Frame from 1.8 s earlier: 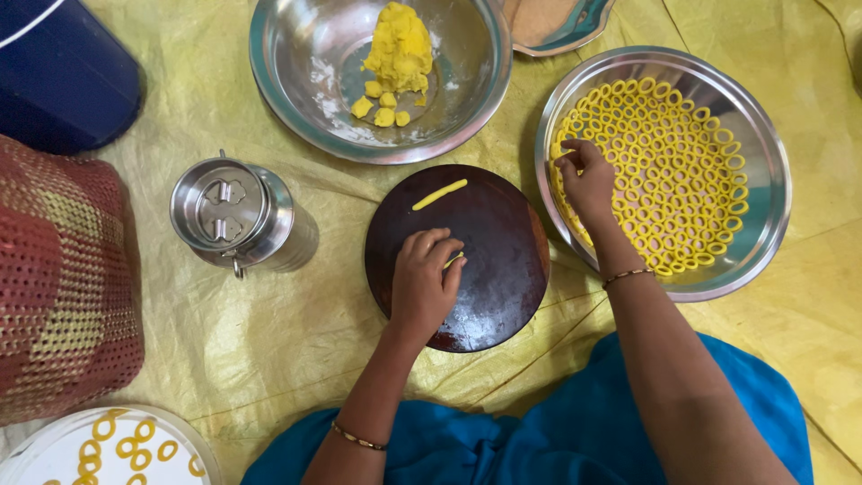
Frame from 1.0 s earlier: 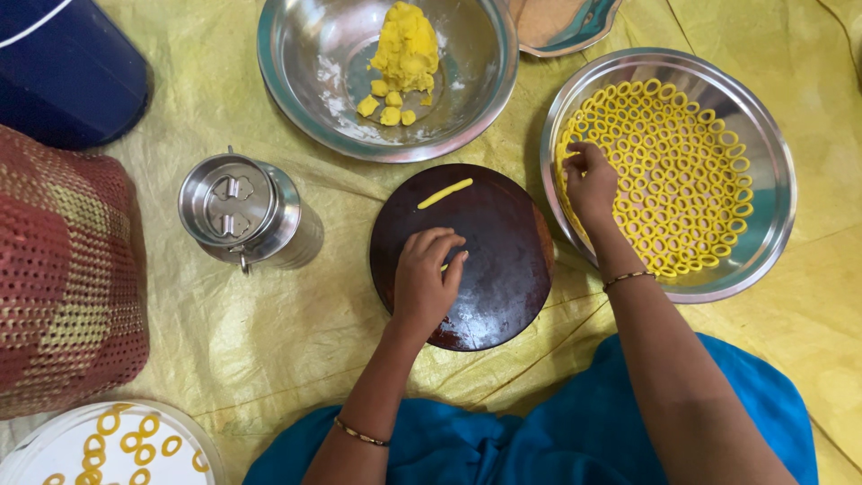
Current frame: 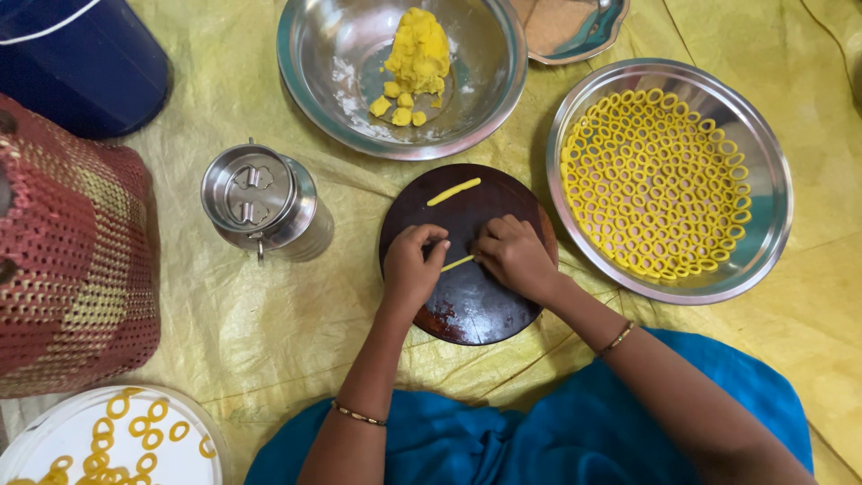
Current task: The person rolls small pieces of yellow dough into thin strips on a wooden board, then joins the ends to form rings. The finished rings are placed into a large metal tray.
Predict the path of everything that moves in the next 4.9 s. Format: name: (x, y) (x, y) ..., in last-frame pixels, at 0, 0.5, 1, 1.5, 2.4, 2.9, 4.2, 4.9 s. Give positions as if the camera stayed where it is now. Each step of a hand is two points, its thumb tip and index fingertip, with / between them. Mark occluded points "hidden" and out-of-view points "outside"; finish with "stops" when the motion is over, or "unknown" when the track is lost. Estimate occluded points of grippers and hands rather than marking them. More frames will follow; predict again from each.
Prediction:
thin yellow dough strip / ring: (459, 263) (463, 266) (466, 256) (462, 288) (482, 248) (486, 264) stops
left hand: (447, 242)/(442, 234) (435, 232)/(433, 226) (439, 229)/(437, 223) (445, 235)/(442, 229) (454, 237)/(467, 229) (475, 246)/(473, 245) (483, 255)/(483, 243) (479, 260)/(485, 265)
right hand: (478, 259)/(477, 254) (457, 323)/(453, 261) (447, 319)/(449, 259) (484, 295)/(485, 281) (510, 255)/(499, 244) (500, 251)/(501, 238) (494, 261)/(493, 249) (497, 263)/(491, 226)

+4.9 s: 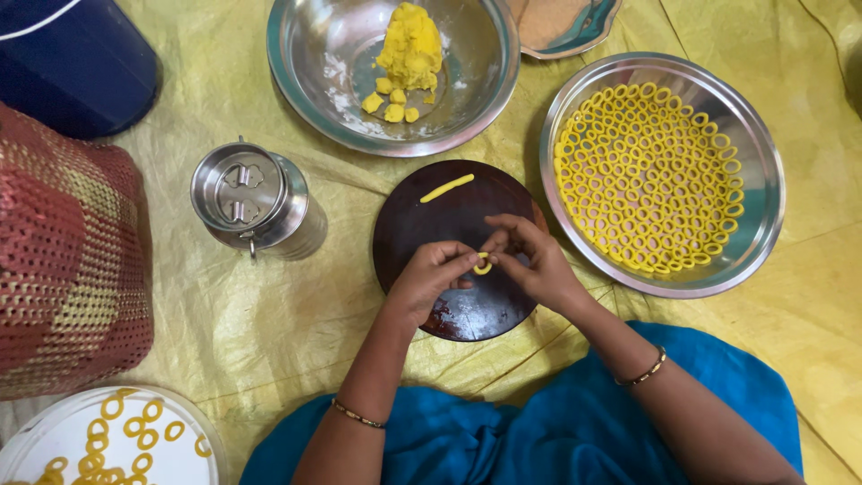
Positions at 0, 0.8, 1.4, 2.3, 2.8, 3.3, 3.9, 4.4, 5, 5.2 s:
thin yellow dough strip / ring: (482, 264) (468, 248) (453, 243) (447, 234) (445, 233) (457, 247) (467, 263) (469, 249) (459, 244) (459, 242)
left hand: (474, 256)/(480, 261) (457, 244)/(470, 250) (441, 230)/(455, 243) (430, 224)/(455, 234) (454, 242)/(458, 234) (468, 257)/(461, 248) (474, 273)/(464, 263) (465, 253)/(474, 250) (457, 248)/(467, 245) (454, 246)/(465, 244)
right hand: (492, 259)/(486, 222) (498, 246)/(497, 217) (487, 257)/(485, 237) (485, 258)/(482, 239) stops

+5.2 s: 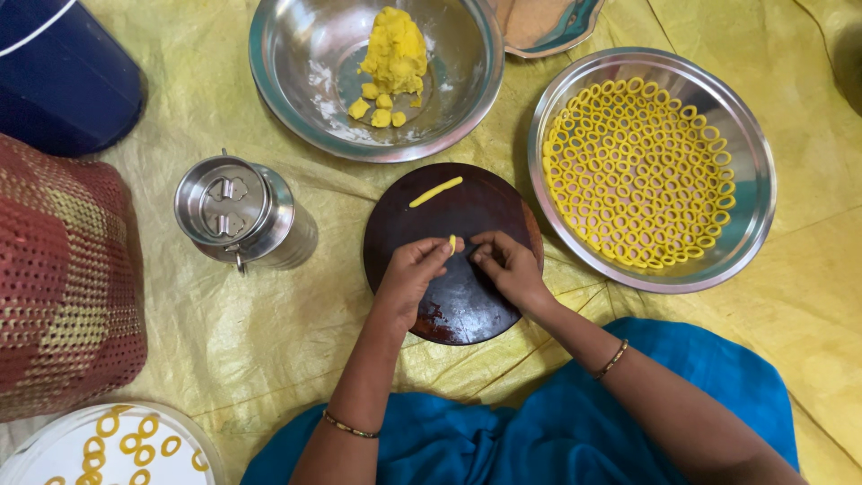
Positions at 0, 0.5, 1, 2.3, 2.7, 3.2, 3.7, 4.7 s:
thin yellow dough strip / ring: (453, 244) (456, 247) (469, 252) hidden hidden hidden hidden hidden
thicker yellow dough strip: (435, 191) (435, 191) (435, 191) (435, 191) (435, 191) (437, 193) (447, 255) (461, 226)
left hand: (448, 248)/(458, 245) (453, 260)/(454, 245) (473, 262)/(469, 253) (446, 250)/(443, 238) (431, 241)/(430, 232) (416, 228)/(416, 223) (412, 217)/(416, 212) (417, 208)/(422, 205)
right hand: (477, 257)/(473, 242) (483, 246)/(473, 241) (496, 237)/(472, 248) (566, 185)/(553, 173) (558, 192)/(552, 171) (451, 195)/(441, 176) (460, 254)/(462, 215) (440, 211)/(470, 159)

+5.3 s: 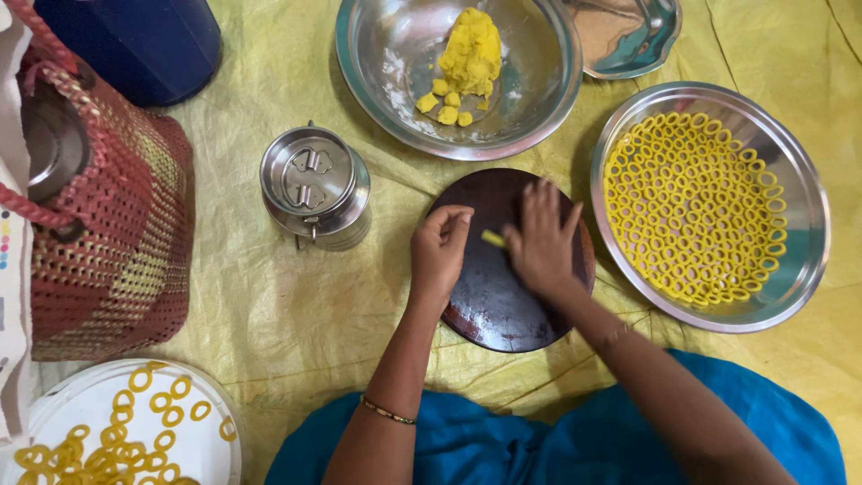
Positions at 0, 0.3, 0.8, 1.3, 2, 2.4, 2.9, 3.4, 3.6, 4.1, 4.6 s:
thicker yellow dough strip: (509, 244) (516, 232) (498, 287) (510, 226) (500, 283) (510, 276) (523, 304) (510, 258) (516, 280) (510, 270) (517, 310)
left hand: (467, 214)/(471, 212) (469, 216)/(473, 214) (471, 218)/(477, 217) (472, 219)/(477, 217) (478, 229)/(478, 222) (476, 225)/(477, 221) (469, 216)/(472, 215) (466, 214)/(469, 211) (459, 209)/(465, 206) (465, 212)/(468, 210) (470, 211)/(472, 208)
right hand: (503, 226)/(532, 185) (508, 204)/(543, 163) (480, 308)/(500, 258) (491, 216)/(521, 172) (529, 288)/(527, 279) (515, 269)/(524, 227) (456, 326)/(467, 267) (453, 215)/(458, 169) (442, 272)/(450, 219) (430, 258)/(426, 211) (441, 368)/(434, 309)

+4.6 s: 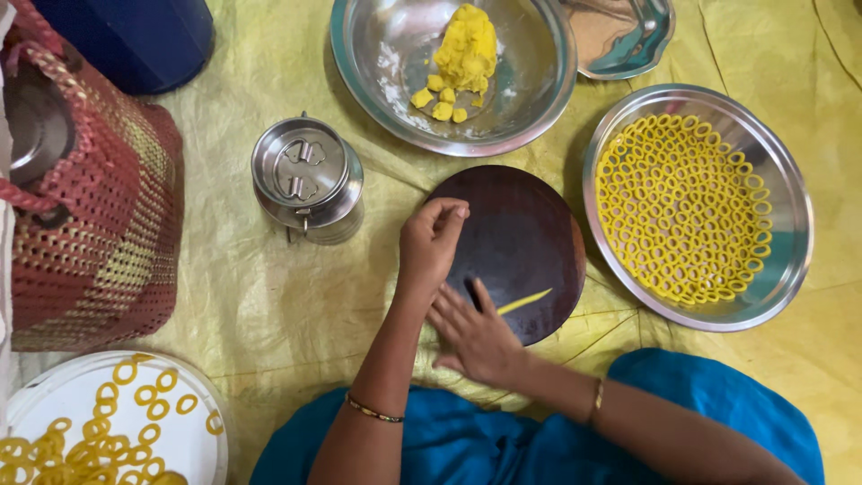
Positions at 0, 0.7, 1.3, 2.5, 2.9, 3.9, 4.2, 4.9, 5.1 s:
thicker yellow dough strip: (508, 307) (505, 280) (504, 261) (502, 251) (500, 290) (490, 285) (500, 234) (486, 273) (501, 228)
left hand: (462, 208)/(465, 205) (453, 200)/(458, 198) (461, 200)/(467, 201) (464, 205)/(463, 207) (465, 210)/(465, 210) (449, 209)/(451, 184) (448, 211)/(446, 185) (420, 203)/(415, 182) (419, 201)/(426, 193)
right hand: (431, 364)/(425, 306) (423, 293)/(420, 245) (414, 243)/(397, 197) (458, 218)/(472, 175) (468, 306)/(480, 252) (476, 290)/(491, 241) (495, 189)/(521, 146) (489, 266)/(507, 221) (518, 187)/(542, 149)

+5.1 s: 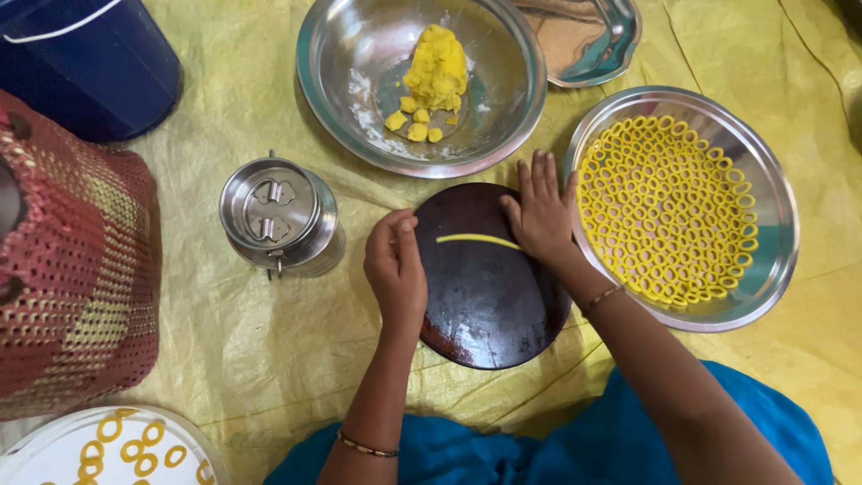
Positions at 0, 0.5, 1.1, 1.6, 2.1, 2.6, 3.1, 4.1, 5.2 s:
thicker yellow dough strip: (490, 240) (487, 297) (491, 292) (498, 280) (496, 281) (497, 257) (496, 288) (493, 254) (497, 295)
left hand: (402, 223)/(409, 214) (412, 223)/(417, 216) (419, 224)/(427, 218) (420, 226)/(427, 221) (415, 226)/(423, 222) (420, 230)/(428, 225) (417, 230)/(425, 225) (414, 230)/(425, 228) (379, 214)/(416, 217)
right hand: (503, 197)/(524, 158) (493, 314)/(504, 254) (530, 304)/(529, 284) (552, 284)/(550, 260) (514, 344)/(532, 290) (510, 300)/(525, 248) (522, 324)/(536, 270) (491, 233)/(498, 185) (444, 312)/(450, 257)

